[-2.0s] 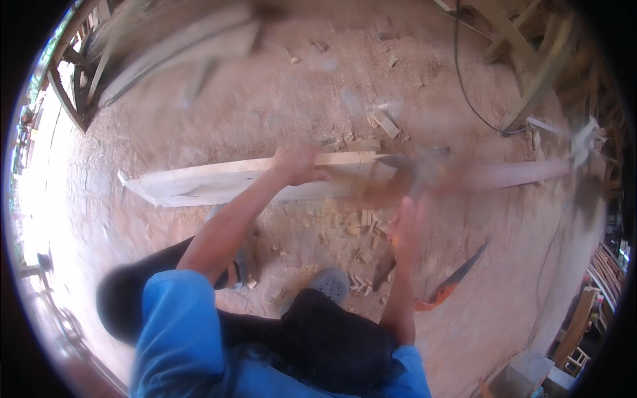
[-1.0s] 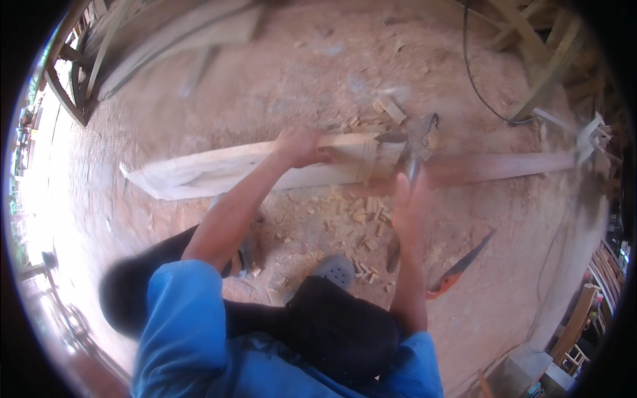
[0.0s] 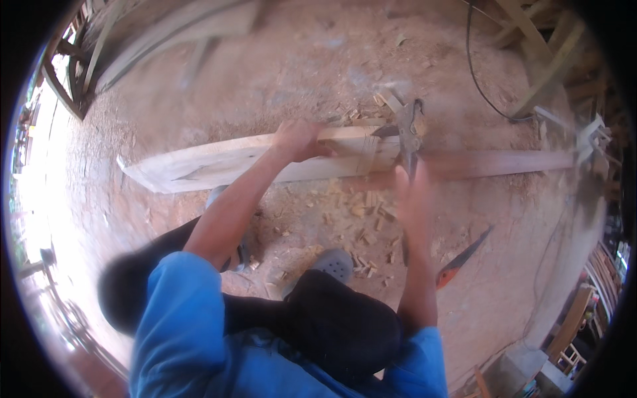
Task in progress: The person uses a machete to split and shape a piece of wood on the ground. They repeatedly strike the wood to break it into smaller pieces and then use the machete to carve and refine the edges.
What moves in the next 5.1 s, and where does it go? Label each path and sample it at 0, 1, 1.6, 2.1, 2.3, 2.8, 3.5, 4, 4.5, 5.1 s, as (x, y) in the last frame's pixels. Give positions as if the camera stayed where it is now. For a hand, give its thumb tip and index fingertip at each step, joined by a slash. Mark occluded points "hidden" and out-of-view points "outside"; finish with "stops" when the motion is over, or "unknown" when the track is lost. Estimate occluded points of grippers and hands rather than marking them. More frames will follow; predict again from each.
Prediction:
metal adze with wooden handle: (410, 154) (407, 163) (413, 183) (469, 202) (405, 164) (402, 166) (406, 156) (389, 178) (466, 188) (401, 167)
right hand: (401, 162)/(415, 150) (411, 173)/(425, 161) (404, 189)/(395, 194) (431, 199)/(437, 184) (397, 179)/(403, 173) (395, 176)/(406, 170) (401, 173)/(406, 171) (378, 182)/(392, 175) (429, 184)/(438, 180) (401, 176)/(406, 178)

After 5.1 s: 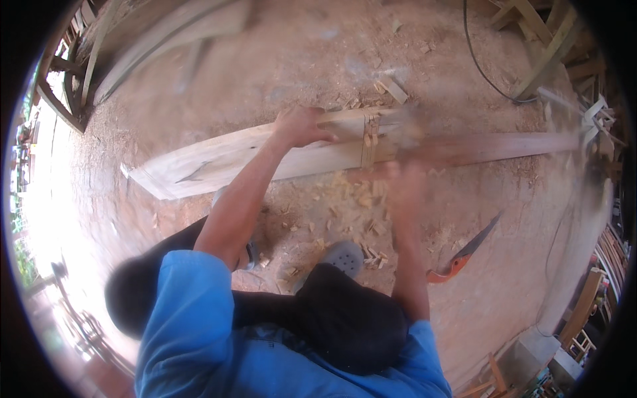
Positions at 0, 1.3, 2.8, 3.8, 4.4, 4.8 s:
metal adze with wooden handle: (406, 154) (484, 147) (447, 154) (465, 151) (508, 160) (384, 151)
right hand: (407, 164)/(412, 165) (450, 154)/(450, 159) (425, 159)/(436, 162) (439, 156)/(437, 168) (458, 150)/(452, 159) (383, 169)/(389, 173)

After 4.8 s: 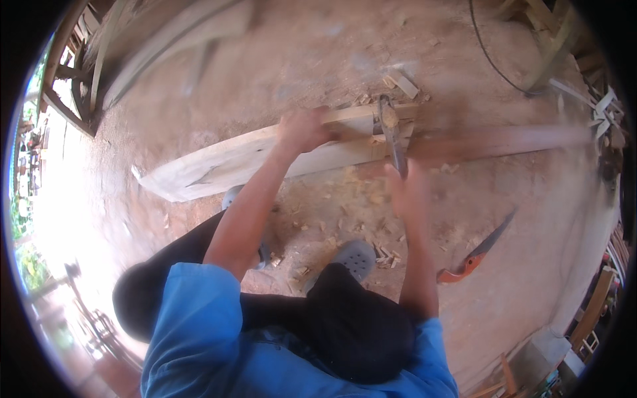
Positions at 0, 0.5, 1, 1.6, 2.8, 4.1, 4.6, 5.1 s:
metal adze with wooden handle: (395, 147) (437, 150) (410, 174) (407, 159) (480, 147) (415, 149) (404, 141) (404, 141)
right hand: (394, 166)/(401, 170) (423, 165)/(428, 165) (396, 175)/(404, 175) (395, 171)/(403, 173) (444, 157)/(452, 152) (409, 156)/(421, 153) (397, 150)/(407, 149) (394, 148)/(406, 148)

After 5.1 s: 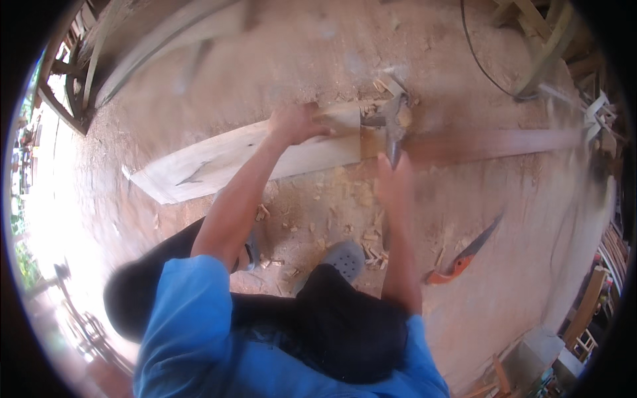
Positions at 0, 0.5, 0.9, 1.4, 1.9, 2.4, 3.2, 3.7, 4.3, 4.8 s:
metal adze with wooden handle: (393, 142) (394, 140) (392, 144) (388, 145) (394, 148) (397, 146) (472, 135) (476, 132) (406, 143) (454, 130)
right hand: (383, 149)/(395, 149) (389, 147)/(398, 150) (398, 146)/(413, 150) (389, 151)/(406, 154) (391, 150)/(404, 152) (390, 148)/(402, 152) (433, 143)/(434, 151) (434, 140)/(435, 148) (401, 147)/(411, 154) (434, 135)/(433, 149)

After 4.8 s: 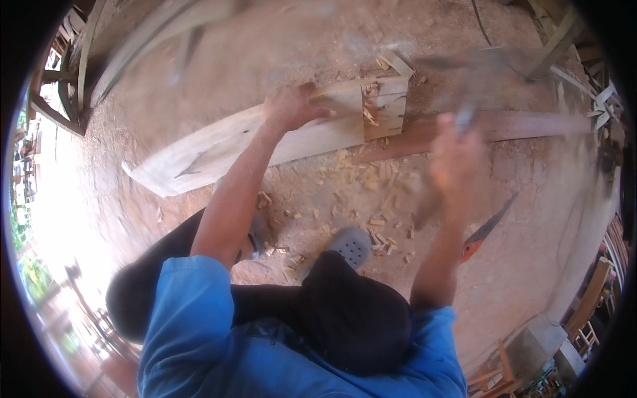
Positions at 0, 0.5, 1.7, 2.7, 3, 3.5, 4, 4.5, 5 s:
metal adze with wooden handle: (466, 113) (454, 126) (504, 121) (414, 158) (451, 125) (458, 135) (441, 125) (418, 122) (428, 130)
pale curved wooden plank: (249, 139) (247, 140) (248, 140) (280, 146) (279, 143) stops
right hand: (444, 118)/(442, 133) (436, 133)/(440, 135) (458, 126)/(455, 138) (401, 165)/(400, 165) (427, 138)/(437, 131) (422, 136)/(437, 131) (412, 132)/(430, 126) (401, 138)/(416, 132) (411, 143)/(422, 139)

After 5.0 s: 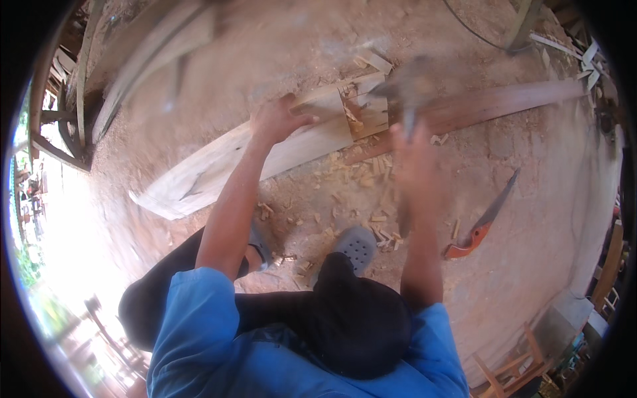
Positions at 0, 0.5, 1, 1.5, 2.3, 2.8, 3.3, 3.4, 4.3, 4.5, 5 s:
metal adze with wooden handle: (410, 117) (454, 154) (395, 141) (391, 145) (424, 146) (435, 147) (416, 147) (388, 149) (400, 147) (389, 147) (396, 145)
left hand: (315, 119)/(294, 100) (312, 121)/(289, 101) (313, 124)/(284, 103) (311, 123)/(283, 103) (310, 124)/(281, 107) stops
right hand: (395, 133)/(406, 128) (437, 154)/(426, 157) (392, 146)/(384, 155) (380, 151)/(374, 160) (411, 148)/(403, 155) (413, 149)/(404, 155) (404, 148)/(398, 158) (384, 149)/(380, 160) (390, 150)/(386, 160) (378, 152)/(374, 162) (392, 147)/(386, 158)

